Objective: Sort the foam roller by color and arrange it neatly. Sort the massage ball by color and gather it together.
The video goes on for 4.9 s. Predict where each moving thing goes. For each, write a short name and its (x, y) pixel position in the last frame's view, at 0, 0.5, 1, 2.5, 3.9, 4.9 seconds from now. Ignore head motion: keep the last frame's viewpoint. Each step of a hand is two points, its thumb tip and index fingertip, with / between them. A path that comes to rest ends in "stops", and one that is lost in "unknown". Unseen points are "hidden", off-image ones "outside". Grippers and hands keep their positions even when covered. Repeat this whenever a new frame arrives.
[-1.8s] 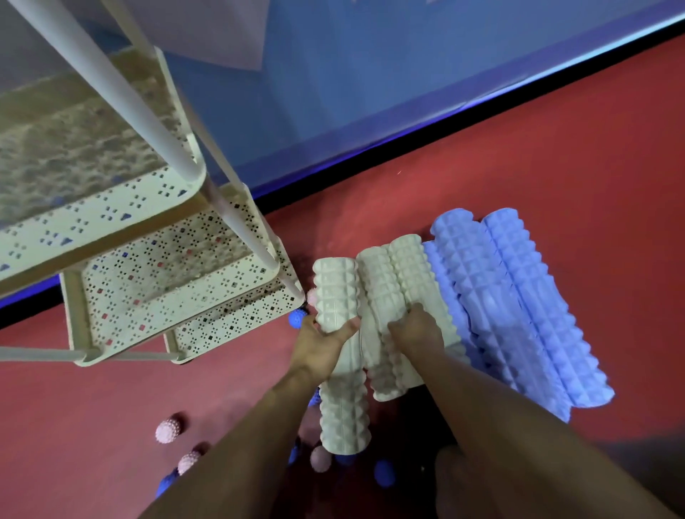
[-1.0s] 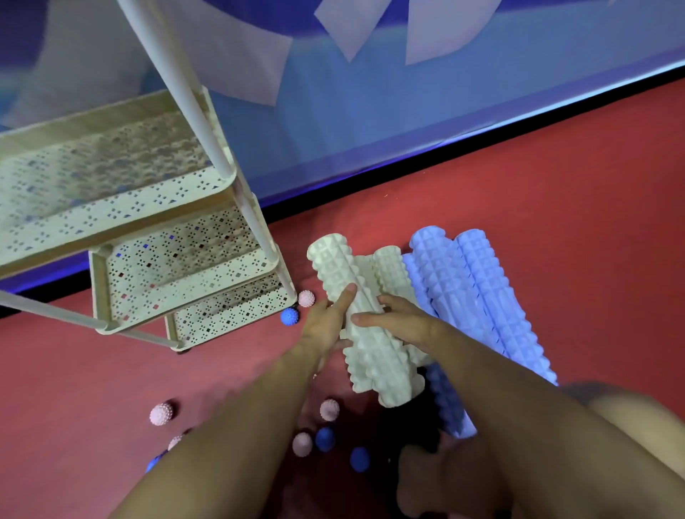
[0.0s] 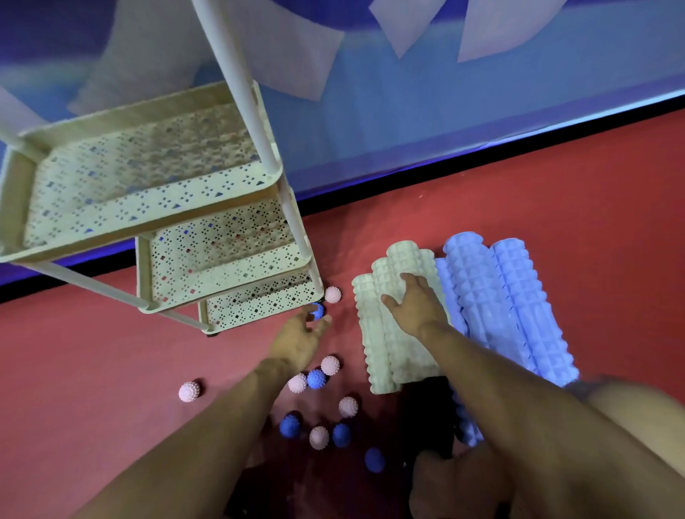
blue spiky massage ball: hidden hidden hidden (173, 456) (207, 446) (265, 403)
blue spiky massage ball: hidden (133, 516) (133, 516) (136, 503) (307, 410) (296, 405)
left hand: (330, 315)/(321, 311) (242, 428)/(229, 397) outside/(144, 518) (150, 508)/(132, 492) (234, 462)/(216, 450) (271, 405)/(256, 402)
right hand: (383, 294)/(403, 275) (289, 400)/(293, 352) outside/(219, 449) (189, 477)/(188, 435) (294, 418)/(316, 411) (308, 426)/(321, 414)

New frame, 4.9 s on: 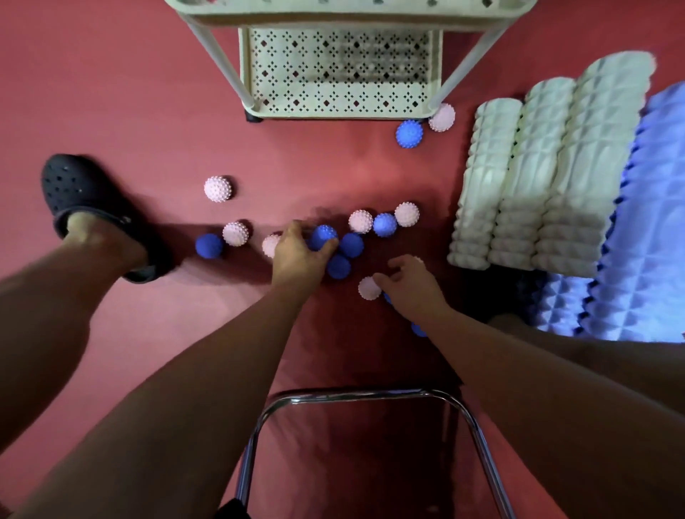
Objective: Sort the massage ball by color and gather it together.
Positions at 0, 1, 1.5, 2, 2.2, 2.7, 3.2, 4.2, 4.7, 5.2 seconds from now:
pink spiky massage ball: (369, 288) (369, 288) (369, 288) (369, 288) (369, 288) (369, 288) (369, 288) (374, 313) (370, 281) (365, 266)
pink spiky massage ball: (442, 118) (442, 118) (442, 118) (431, 124) (436, 137) (404, 258) (386, 260) stops
blue spiky massage ball: (409, 134) (409, 134) (409, 134) (412, 135) (410, 147) (350, 267) (367, 270) (376, 245) stops
left hand: (336, 242)/(314, 231) (364, 294)/(342, 250) (431, 179)/(413, 148) (427, 138)/(399, 144) (425, 152)/(399, 151) (369, 271)/(336, 276) (378, 271)/(370, 277) (353, 278)/(337, 263) (291, 259)/(282, 260) (328, 288)/(319, 285)
right hand: (374, 277)/(388, 268) (399, 299)/(427, 252) (463, 179)/(491, 139) (450, 122)/(448, 110) (453, 140)/(467, 128) (416, 258)/(423, 257) (423, 294)/(432, 285) (376, 317)/(383, 299) (367, 280)/(376, 277) (403, 321)/(428, 309)

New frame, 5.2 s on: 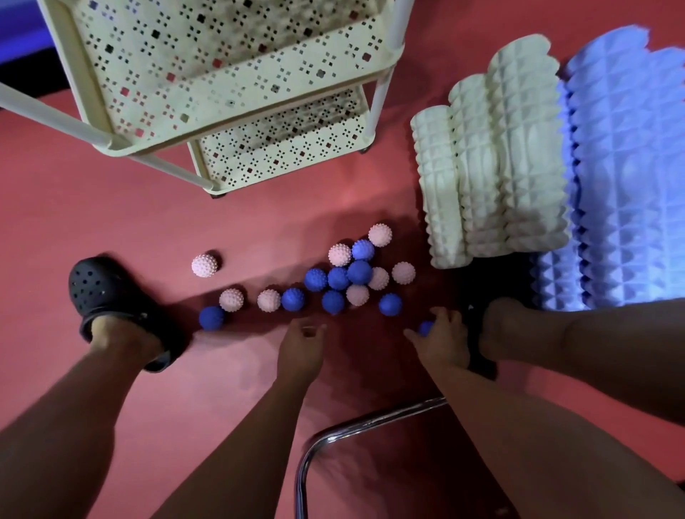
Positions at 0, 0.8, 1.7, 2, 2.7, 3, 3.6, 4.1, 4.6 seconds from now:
pink spiky massage ball: (204, 264) (204, 264) (204, 264) (204, 264) (204, 264) (205, 265) (301, 251) (300, 265) (300, 265)
pink spiky massage ball: (231, 300) (231, 300) (259, 260) (326, 223) (361, 226) stops
blue spiky massage ball: (212, 318) (212, 318) (252, 272) (320, 235) (331, 231) stops
blue spiky massage ball: (293, 300) (293, 300) (293, 300) (293, 300) (293, 300) (293, 300) (293, 300) (295, 299) (318, 263)
blue spiky massage ball: (427, 329) (388, 256) (398, 251) stops
left hand: (325, 327)/(316, 326) (279, 313)/(269, 314) (272, 270)/(255, 253) (334, 233)/(320, 214) (307, 257)/(301, 232) (241, 283)/(218, 259) (318, 254)/(307, 242) (306, 315)/(292, 285) (334, 263)/(316, 258)
right hand: (408, 335)/(429, 316) (382, 269)/(394, 252) (326, 294)/(331, 278) (357, 278)/(362, 266) (367, 262)/(371, 253) (335, 286)/(341, 271) (329, 286)/(336, 271) (336, 287)/(344, 271) (373, 281)/(379, 271)

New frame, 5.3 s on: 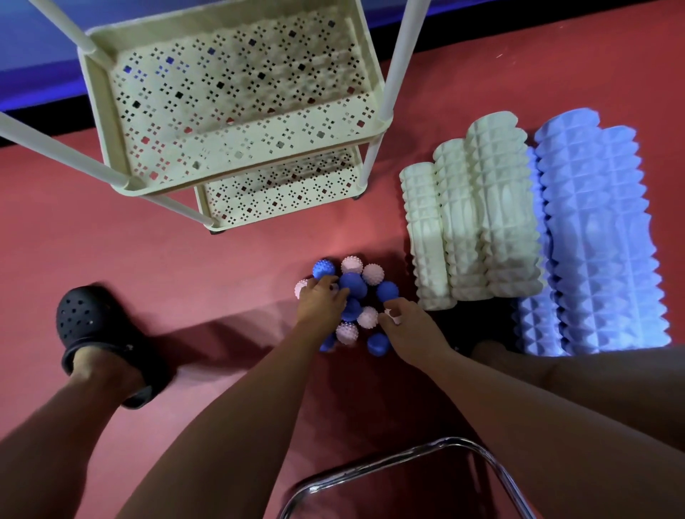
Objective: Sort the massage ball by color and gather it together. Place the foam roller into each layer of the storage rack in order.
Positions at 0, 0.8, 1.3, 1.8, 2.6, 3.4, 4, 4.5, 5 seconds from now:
blue spiky massage ball: hidden hidden hidden (206, 424) (303, 287) stops
left hand: (344, 291)/(337, 283) (311, 295)/(315, 285) (248, 400)/(211, 402) (228, 417)/(211, 424) (304, 293)/(285, 281) (314, 345)/(283, 296) unknown
right hand: (382, 316)/(386, 306) (374, 322)/(376, 318) (354, 330)/(358, 324) (322, 336)/(329, 335) (354, 322)/(365, 301) (371, 346)/(379, 293) unknown

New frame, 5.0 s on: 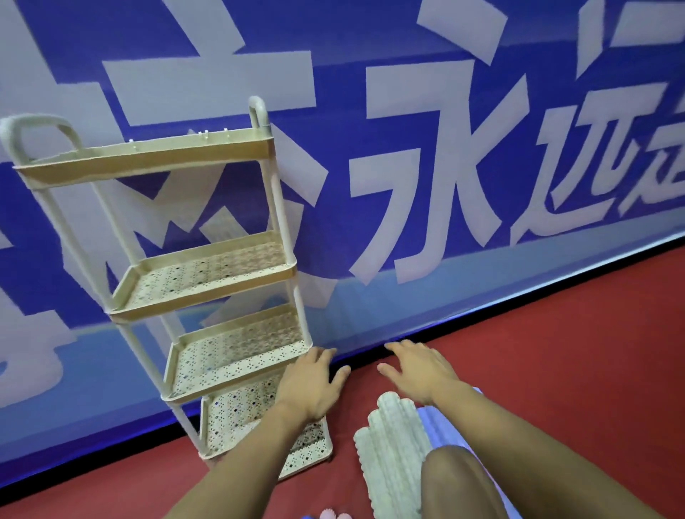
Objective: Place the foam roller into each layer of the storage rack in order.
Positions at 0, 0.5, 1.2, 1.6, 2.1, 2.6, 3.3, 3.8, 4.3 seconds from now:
blue foam roller: (455, 433) (455, 433) (462, 435) (457, 396) (388, 360) (286, 452) (313, 468) (281, 457) (258, 450)
left hand: (347, 365)/(334, 349) (394, 401)/(381, 391) (425, 423)/(412, 415) (425, 418)/(411, 407) (383, 406)/(353, 368) (272, 497)/(256, 437) outside/(221, 505) (261, 480)/(240, 493) (281, 458)/(279, 474)
right hand: (380, 363)/(386, 341) (432, 410)/(442, 412) (449, 458)/(480, 447) (445, 413)/(464, 417) (374, 368)/(377, 377) (361, 383)/(369, 392) (363, 427)/(399, 447) (332, 444)/(352, 467) (310, 448)/(314, 454)

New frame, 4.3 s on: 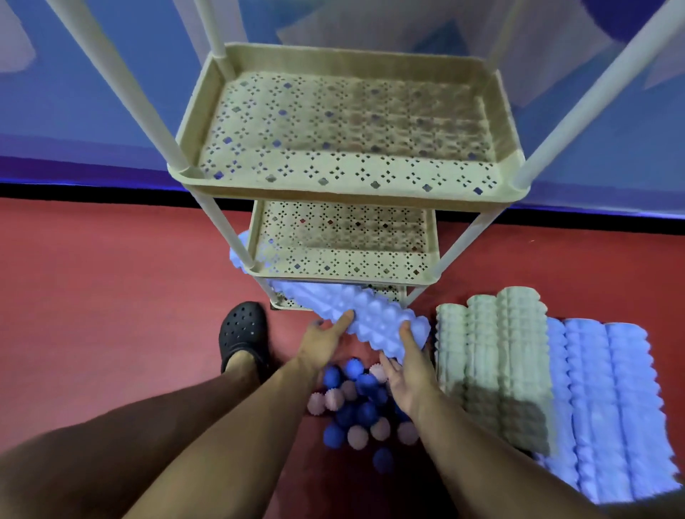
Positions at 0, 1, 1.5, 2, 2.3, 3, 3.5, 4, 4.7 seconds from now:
blue foam roller: (332, 302) (307, 296) (304, 291) (299, 289) (301, 289) (327, 289) (326, 261) stops
left hand: (355, 313)/(345, 324) (339, 302)/(345, 302) (337, 293)/(337, 292) (341, 292)/(337, 288) (342, 290)/(337, 287) (374, 298)/(355, 296) (298, 326)/(284, 305) (325, 343)/(304, 309) outside/(653, 328)
right hand: (400, 321)/(397, 322) (370, 323)/(407, 288) (377, 323)/(404, 297) (375, 322)/(385, 304) (371, 322)/(396, 296) (384, 330)/(404, 298) (389, 338)/(414, 298) (401, 349)/(429, 297) outside

